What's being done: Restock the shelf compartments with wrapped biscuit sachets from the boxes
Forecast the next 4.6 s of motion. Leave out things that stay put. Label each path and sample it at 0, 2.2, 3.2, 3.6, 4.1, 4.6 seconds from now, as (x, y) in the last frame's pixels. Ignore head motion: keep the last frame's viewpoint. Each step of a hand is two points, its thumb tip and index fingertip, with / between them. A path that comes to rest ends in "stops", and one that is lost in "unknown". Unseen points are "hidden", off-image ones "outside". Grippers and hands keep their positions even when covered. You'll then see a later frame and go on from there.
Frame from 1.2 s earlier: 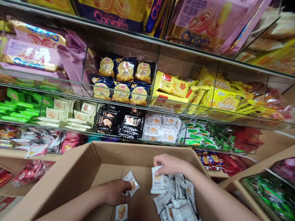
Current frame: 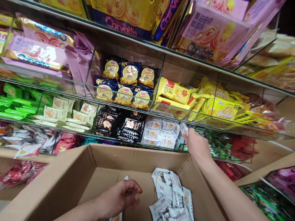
white biscuit sachet: hidden hidden (148, 167) (166, 125) stops
left hand: (144, 198)/(141, 196) (129, 206)/(130, 201) (142, 180)/(137, 176) (142, 189)/(137, 188) (139, 197)/(135, 196) (133, 206)/(136, 201)
right hand: (185, 135)/(189, 136) (161, 186)/(158, 189) (149, 170)/(148, 163) (173, 127)/(167, 123) (173, 127)/(170, 121) (170, 126)/(170, 123)

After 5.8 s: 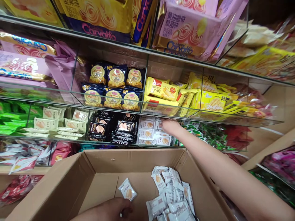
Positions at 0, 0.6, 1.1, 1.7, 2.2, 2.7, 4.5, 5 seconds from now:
white biscuit sachet: hidden (149, 208) (148, 203) (138, 183) (137, 180) (141, 173) hidden hidden
right hand: (161, 125)/(161, 122) (150, 219)/(149, 209) (151, 210)/(150, 201) (143, 172)/(147, 177) (141, 174)/(141, 170) (147, 173)/(144, 167) (139, 200)/(143, 198) unknown

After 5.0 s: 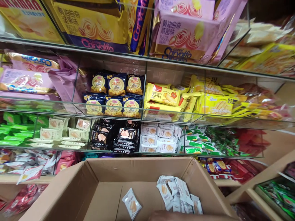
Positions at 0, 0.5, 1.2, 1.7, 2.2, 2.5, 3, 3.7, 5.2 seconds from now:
white biscuit sachet: hidden outside (139, 186) (150, 137) (149, 143) stops
white biscuit sachet: (132, 204) (132, 204) (132, 204) (132, 204) (132, 204) (131, 209) (128, 213) (120, 185) hidden

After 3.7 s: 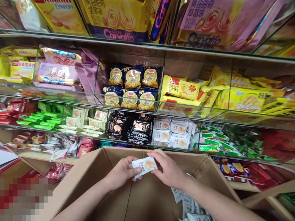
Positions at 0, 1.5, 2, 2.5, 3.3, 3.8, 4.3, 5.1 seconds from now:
white biscuit sachet: (144, 166) hidden (160, 125) hidden hidden hidden hidden hidden
white biscuit sachet: hidden hidden hidden hidden hidden hidden (185, 203) (155, 194)
left hand: (144, 170)/(141, 165) (149, 189)/(149, 186) (148, 193)/(149, 190) (147, 197)/(147, 193) (143, 214)/(147, 203) outside/(147, 211) (143, 220)/(150, 204) (155, 179)/(151, 184)

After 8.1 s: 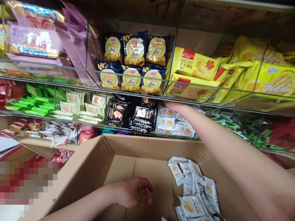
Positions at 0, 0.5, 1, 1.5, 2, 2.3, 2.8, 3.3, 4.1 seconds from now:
white biscuit sachet: hidden hidden (182, 195) (158, 170) (154, 163) (153, 168) (176, 116) (167, 110) (166, 109)
left hand: (151, 203)/(154, 195) (147, 206)/(154, 197) (152, 204)/(154, 194) (162, 180)/(165, 175) (154, 162)/(149, 154) (153, 161)/(150, 153) (155, 171)/(152, 169) (158, 185)/(156, 182) (153, 197)/(155, 190)
right hand: (161, 96)/(161, 95) (167, 159)/(169, 158) (181, 202)/(183, 199) (163, 157)/(167, 161) (165, 161)/(165, 154) (166, 170)/(157, 164) (187, 121)/(181, 112) (171, 109)/(172, 105) (170, 102)/(173, 102)

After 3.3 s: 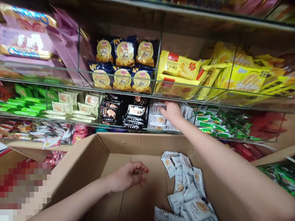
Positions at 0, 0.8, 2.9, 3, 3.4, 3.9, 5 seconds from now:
white biscuit sachet: hidden hidden (179, 161) (178, 160) (166, 162) (151, 158) (148, 149)
left hand: (149, 176)/(148, 174) (145, 188)/(148, 182) unknown
right hand: (162, 107)/(163, 104) (162, 101)/(165, 101) (185, 172)/(181, 173) (183, 169)/(180, 171) (170, 153)/(169, 157) (158, 154)/(158, 151) (163, 165)/(154, 154)

